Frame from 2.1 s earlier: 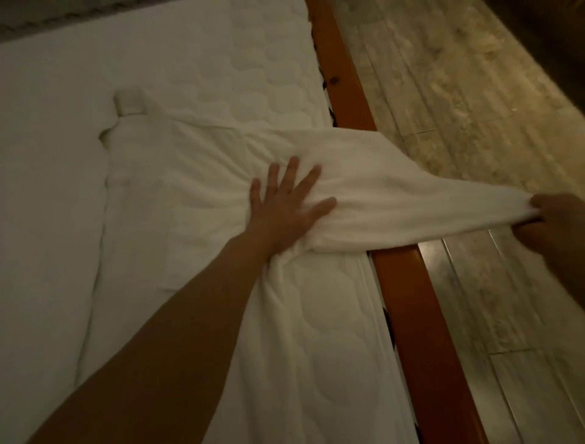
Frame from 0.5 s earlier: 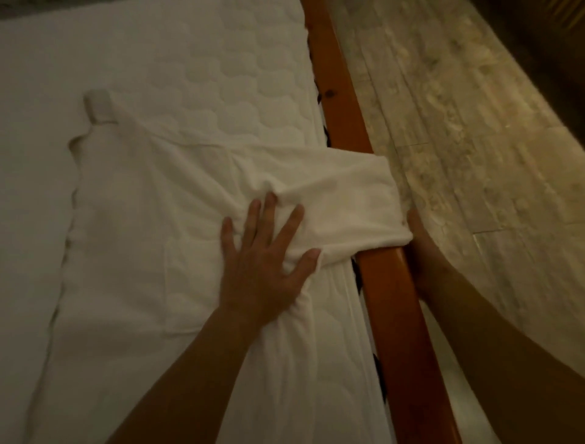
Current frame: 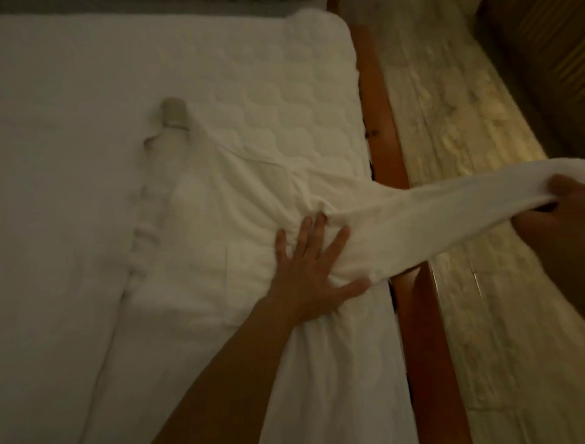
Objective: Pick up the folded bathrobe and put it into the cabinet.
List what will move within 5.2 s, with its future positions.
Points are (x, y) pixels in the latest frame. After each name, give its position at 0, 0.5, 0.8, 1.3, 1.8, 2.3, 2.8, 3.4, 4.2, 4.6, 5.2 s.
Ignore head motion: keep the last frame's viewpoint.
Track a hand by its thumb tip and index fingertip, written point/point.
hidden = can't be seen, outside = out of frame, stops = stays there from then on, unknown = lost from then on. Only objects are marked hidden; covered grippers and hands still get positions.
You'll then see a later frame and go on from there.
white bathrobe: (206, 293) (81, 336) (96, 296) (96, 282) (125, 280) (117, 262) outside outside outside outside outside
left hand: (369, 280)/(350, 226) outside (17, 192)/(20, 212) (28, 186)/(4, 163) (39, 191)/(24, 182) (49, 192)/(38, 185) outside (19, 160)/(24, 162) outside outside outside

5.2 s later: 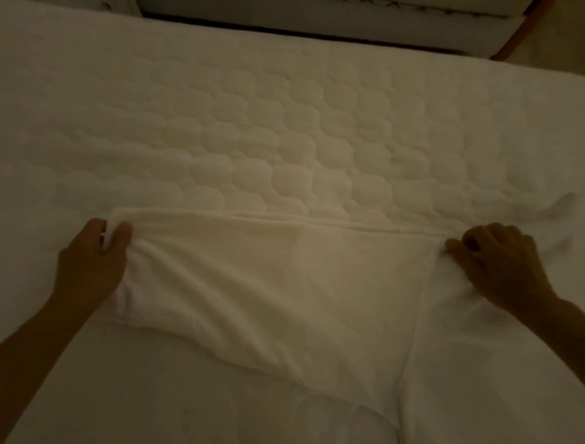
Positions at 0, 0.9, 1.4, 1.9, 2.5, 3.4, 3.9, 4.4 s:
white bathrobe: (420, 348) (467, 334) (435, 332) (422, 332) (494, 341) (486, 320) (474, 320) (472, 345)
left hand: (128, 223)/(117, 242) (161, 235)/(151, 241) (154, 226)/(141, 229) (217, 218)/(220, 198) (433, 268)/(425, 237) (428, 263)/(422, 232) (426, 261)/(420, 232) (434, 264)/(425, 230)
right hand: (451, 243)/(470, 248) (508, 207)/(535, 226) (479, 218)/(506, 237) (369, 215)/(384, 223) (564, 239)/(552, 247) (562, 194)/(558, 211) (542, 175)/(542, 194) (488, 260)/(505, 222)

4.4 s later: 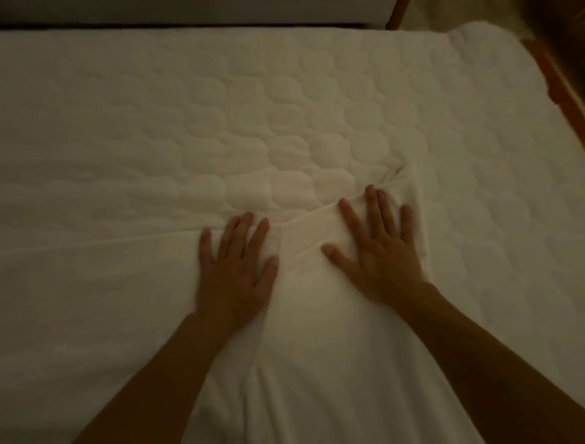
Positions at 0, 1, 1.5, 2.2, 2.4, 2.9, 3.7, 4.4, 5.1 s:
white bathrobe: (315, 343) (250, 364) outside outside outside outside outside outside outside
left hand: (274, 261)/(267, 225) (39, 370)/(47, 314) outside/(334, 417) outside/(339, 414) outside unknown
right hand: (326, 246)/(344, 200) (268, 360)/(290, 299) outside outside outside unknown

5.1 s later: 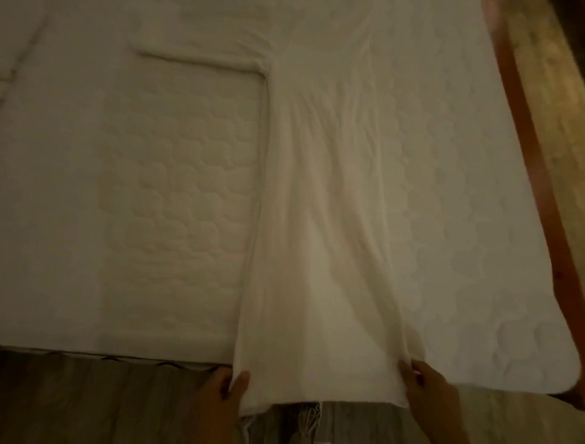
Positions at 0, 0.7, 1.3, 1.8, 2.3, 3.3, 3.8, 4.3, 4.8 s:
white bathrobe: (318, 201) (317, 194) (318, 155) (316, 152) (316, 189) (314, 206) (313, 152) (309, 103) (313, 105)
left hand: (249, 380)/(242, 386) (254, 344)/(233, 326) (267, 139)/(265, 154) (284, 181)/(272, 183) (281, 257)/(271, 257) (308, 229)/(310, 205) (306, 186)/(303, 163) (302, 81)/(300, 60) (288, 31)/(286, 17)
right hand: (401, 366)/(402, 369) (374, 343)/(393, 337) (369, 219)/(379, 217) (367, 222)/(379, 223) (360, 292)/(375, 298) (333, 234)/(341, 209) (334, 169)/(351, 151) (314, 80)/(326, 58) (323, 33)/(340, 15)

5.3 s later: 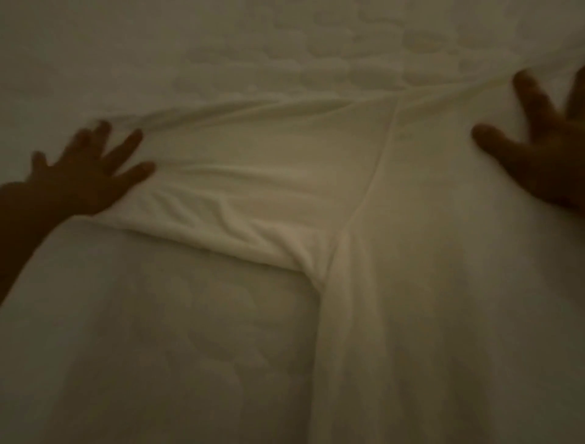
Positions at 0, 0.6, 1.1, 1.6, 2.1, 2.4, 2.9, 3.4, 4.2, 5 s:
white bathrobe: (420, 284) (484, 360) outside outside hidden hidden hidden outside outside outside
left hand: (144, 166)/(133, 134) (470, 294)/(463, 231) outside unknown
right hand: (476, 133)/(521, 74) (532, 186)/(583, 115) outside unknown

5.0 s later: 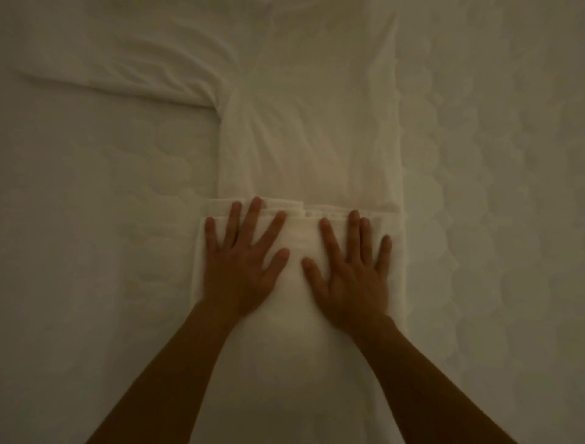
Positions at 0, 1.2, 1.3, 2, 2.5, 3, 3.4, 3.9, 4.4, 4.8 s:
white bathrobe: (306, 192) (278, 110) (268, 103) (304, 119) (305, 133) (309, 132) (298, 156) (308, 190) stops
left hand: (284, 251)/(278, 214) (32, 19)/(69, 51) outside/(42, 22) (308, 68)/(296, 61) (273, 77)/(273, 52) (286, 50)/(286, 20) (314, 267)/(321, 221) (294, 287)/(278, 235) (217, 264)/(179, 225) (230, 263)/(221, 268)
right hand: (307, 261)/(328, 220) (106, 97)/(109, 43) (93, 85)/(94, 37) (373, 79)/(370, 100) (325, 49)/(345, 16) (327, 45)/(346, 15) (328, 206)/(343, 168) (324, 299)/(341, 255) (408, 308)/(413, 254) (401, 285)/(418, 230)

